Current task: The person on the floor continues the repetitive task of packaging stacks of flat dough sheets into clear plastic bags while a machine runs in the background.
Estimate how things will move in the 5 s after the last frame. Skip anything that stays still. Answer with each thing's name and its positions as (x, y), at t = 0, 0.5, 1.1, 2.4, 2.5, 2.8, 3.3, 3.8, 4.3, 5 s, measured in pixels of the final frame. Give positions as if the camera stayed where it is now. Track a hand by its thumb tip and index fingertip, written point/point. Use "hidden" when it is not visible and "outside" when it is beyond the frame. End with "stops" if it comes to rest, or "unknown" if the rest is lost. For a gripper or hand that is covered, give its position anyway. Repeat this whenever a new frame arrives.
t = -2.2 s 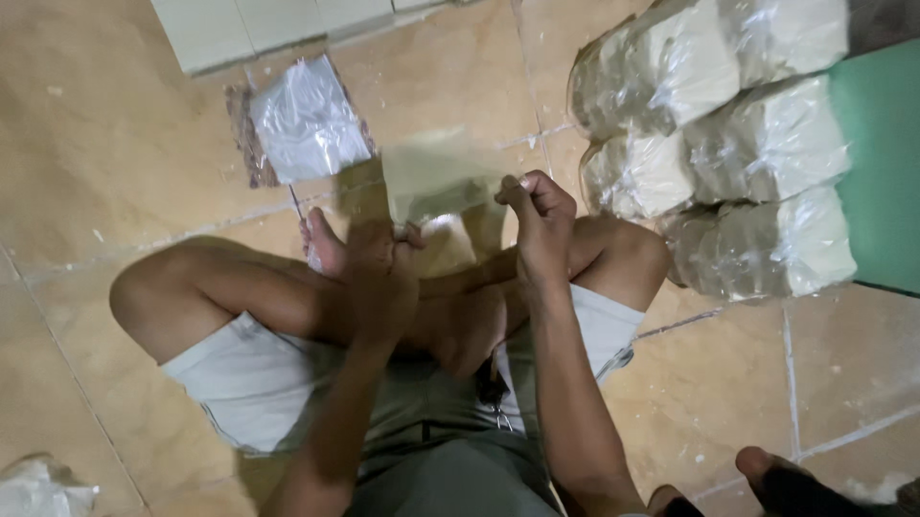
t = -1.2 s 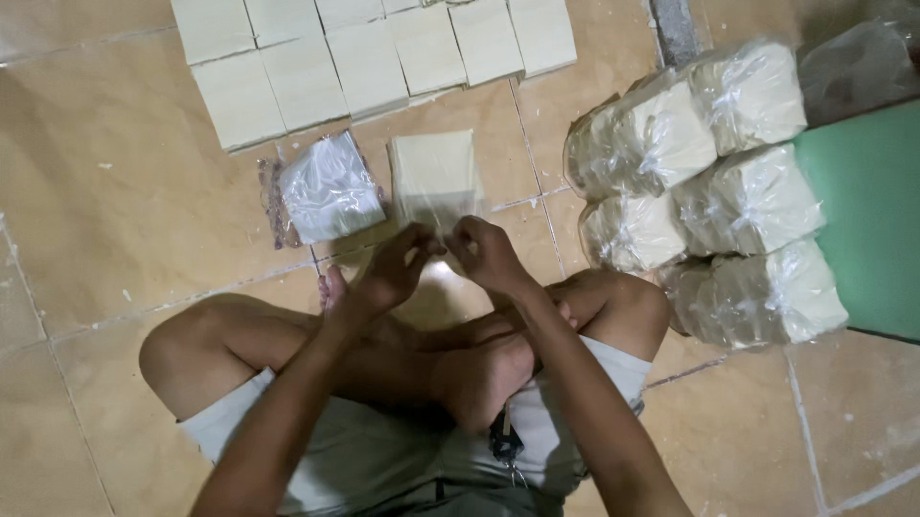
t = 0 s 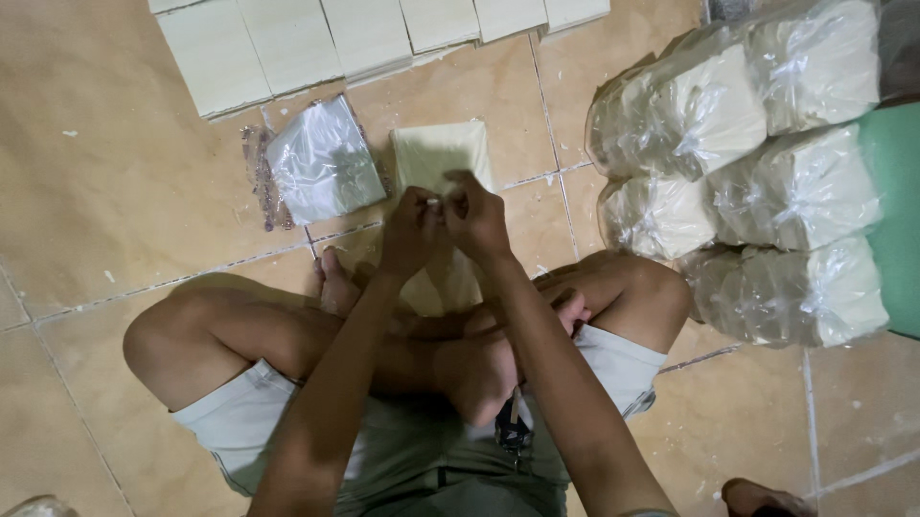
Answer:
bagged stack of dough sheets: (440, 161) (441, 163) (440, 159) (437, 165) (436, 163) (437, 161) (439, 158) (441, 165) (587, 208) (698, 211)
left hand: (433, 214)/(434, 211) (438, 213)/(439, 213) (384, 213)/(378, 222) (433, 214)/(435, 213) (432, 218)/(437, 221) (437, 214)/(439, 215) (406, 191)/(403, 199) (410, 196)/(395, 191) (600, 209)/(551, 166) (654, 199)/(631, 203)
right hand: (446, 209)/(450, 188) (457, 233)/(452, 230) (491, 213)/(490, 212) (455, 216)/(465, 177) (451, 211)/(460, 183) (453, 216)/(450, 217) (455, 209)/(457, 223) (452, 174)/(490, 169) (658, 275)/(668, 247) (714, 255)/(734, 264)

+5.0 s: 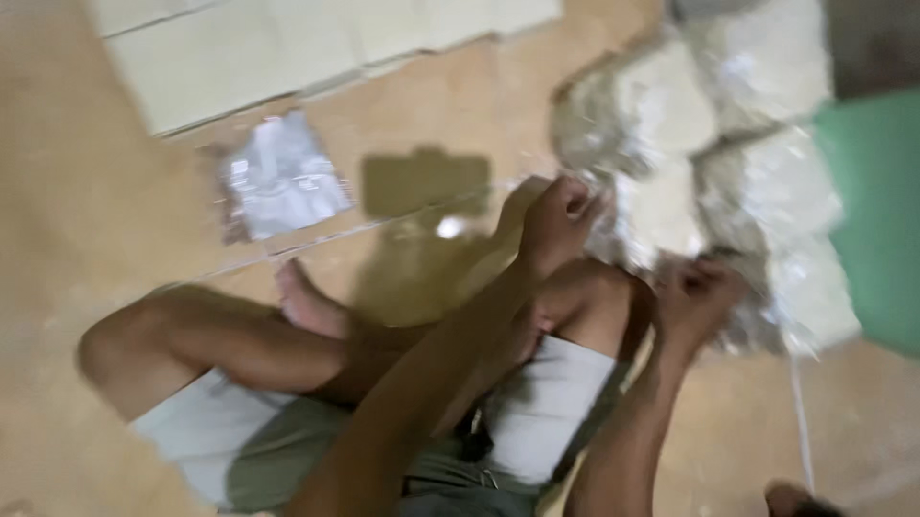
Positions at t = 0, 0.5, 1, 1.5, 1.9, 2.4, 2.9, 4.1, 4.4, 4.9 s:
pack of clear plastic bags: (280, 180) (285, 174) (312, 164) (295, 198) (234, 223) (136, 245) stops
clear plastic bag: hidden hidden hidden hidden hidden outside (264, 295) (440, 291) (438, 252) (416, 259)
left hand: (603, 200)/(584, 205) (206, 218)/(217, 205) (240, 198)/(241, 195) (231, 255)/(230, 247) (148, 294)/(147, 280) outside (352, 353)/(371, 326) (388, 294)/(369, 309) (419, 284)/(400, 276) (419, 282)/(418, 278)
right hand: (674, 255)/(695, 264) (610, 253)/(613, 265) (603, 255)/(605, 269) (599, 242)/(604, 261) (596, 242)/(605, 265) (598, 248)/(600, 263) (437, 305)/(387, 311) (512, 254)/(499, 246) (473, 281)/(490, 263) (445, 280)/(430, 303)

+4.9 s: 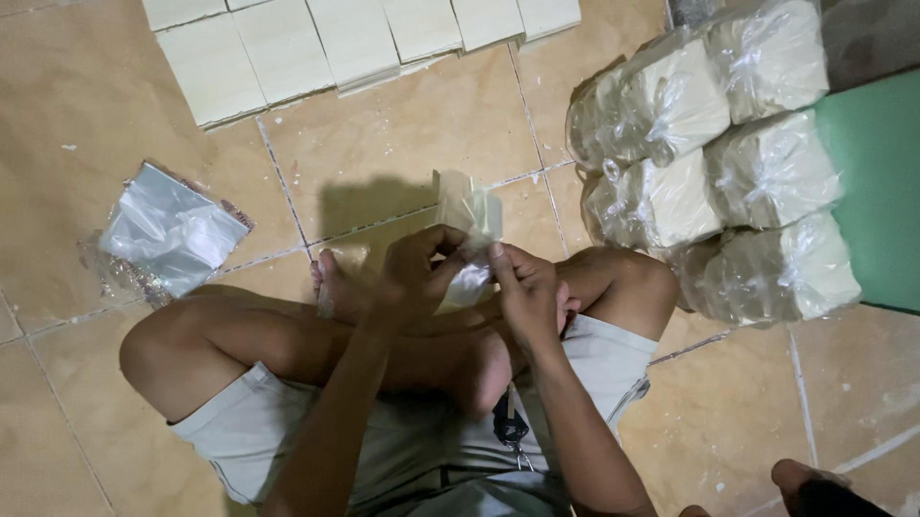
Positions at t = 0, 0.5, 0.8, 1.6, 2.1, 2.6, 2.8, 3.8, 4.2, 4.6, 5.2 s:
clear plastic bag: (469, 234) (466, 247) (454, 232) (426, 246) (404, 275) (456, 304) (472, 190) (489, 173) (448, 189) (434, 229) (430, 255)
left hand: (473, 256)/(470, 253) (456, 264)/(446, 263) (402, 245)/(388, 245) (440, 268)/(434, 261) (382, 281)/(380, 251) (434, 313)/(432, 304) (366, 211)/(353, 192) (397, 237)/(403, 222) (387, 239)/(363, 233) (361, 247)/(374, 206) outside
right hand: (499, 252)/(482, 277) (507, 246)/(491, 271) (529, 245)/(513, 272) (454, 254)/(441, 276) (435, 317)/(426, 321) (485, 356)/(494, 302) (604, 301)/(585, 242) (505, 134)/(515, 140) (439, 266)/(455, 264) (437, 27)/(445, 39) (488, 153)/(484, 156)

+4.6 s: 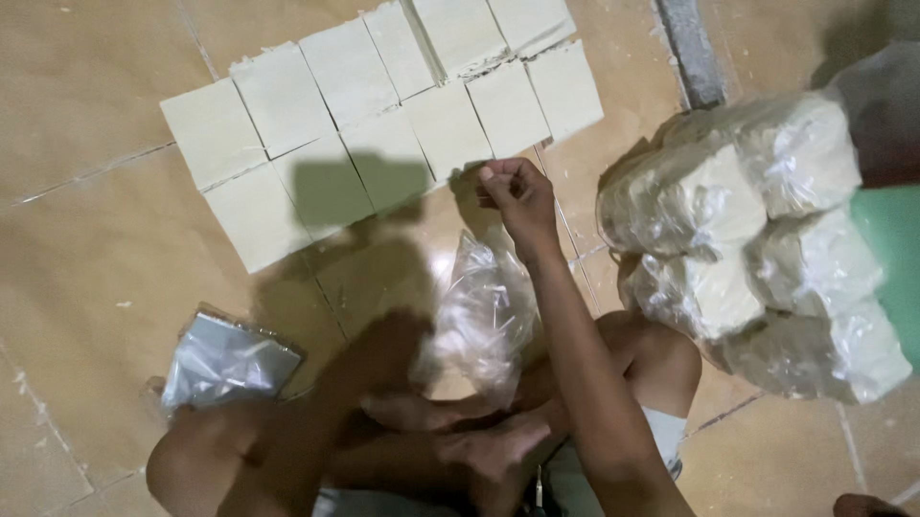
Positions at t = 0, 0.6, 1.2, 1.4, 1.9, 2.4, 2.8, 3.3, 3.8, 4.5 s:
clear plastic bag: (474, 323) (473, 351) (473, 351) (473, 351) (473, 351) (467, 345) (464, 349) (474, 335) (456, 337) (470, 327)
stack of pale dough sheets: (457, 29) (459, 62) (461, 94) (538, 235) (624, 375) (632, 481) (458, 513) (488, 443) (460, 357) (472, 316)
left hand: (425, 383)/(429, 335) (436, 45)/(432, 52) (466, 94)/(430, 109) (561, 232)/(516, 215) (531, 389)/(517, 324) (409, 345)/(402, 324) (428, 374)/(406, 369) (417, 358)/(410, 389) (423, 404)/(406, 414) (499, 445)/(487, 470)
right hand: (488, 181)/(493, 186) (537, 276)/(533, 276) (542, 271)/(534, 273) (588, 257)/(533, 258) (640, 364)/(621, 322) (644, 452)/(607, 414) (465, 477)/(443, 406) (475, 426)/(488, 357) (475, 357)/(487, 338) (497, 303)/(482, 307)

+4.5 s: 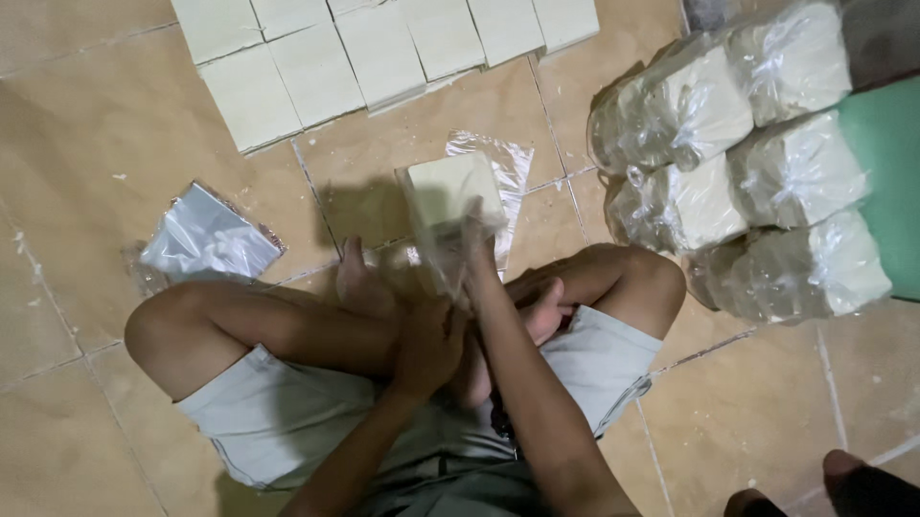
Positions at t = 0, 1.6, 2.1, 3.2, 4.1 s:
clear plastic bag: (454, 218) (456, 200) (452, 189) stops
stack of pale dough sheets: (454, 198) (452, 169) stops
left hand: (468, 306)/(456, 333) (443, 298)/(439, 293) (435, 234)/(440, 227) (440, 221)/(433, 225) (400, 219)/(397, 224)
right hand: (481, 193)/(469, 207) (502, 271)/(500, 273) (459, 213)/(455, 194) (450, 235)/(441, 217) (488, 210)/(492, 227)

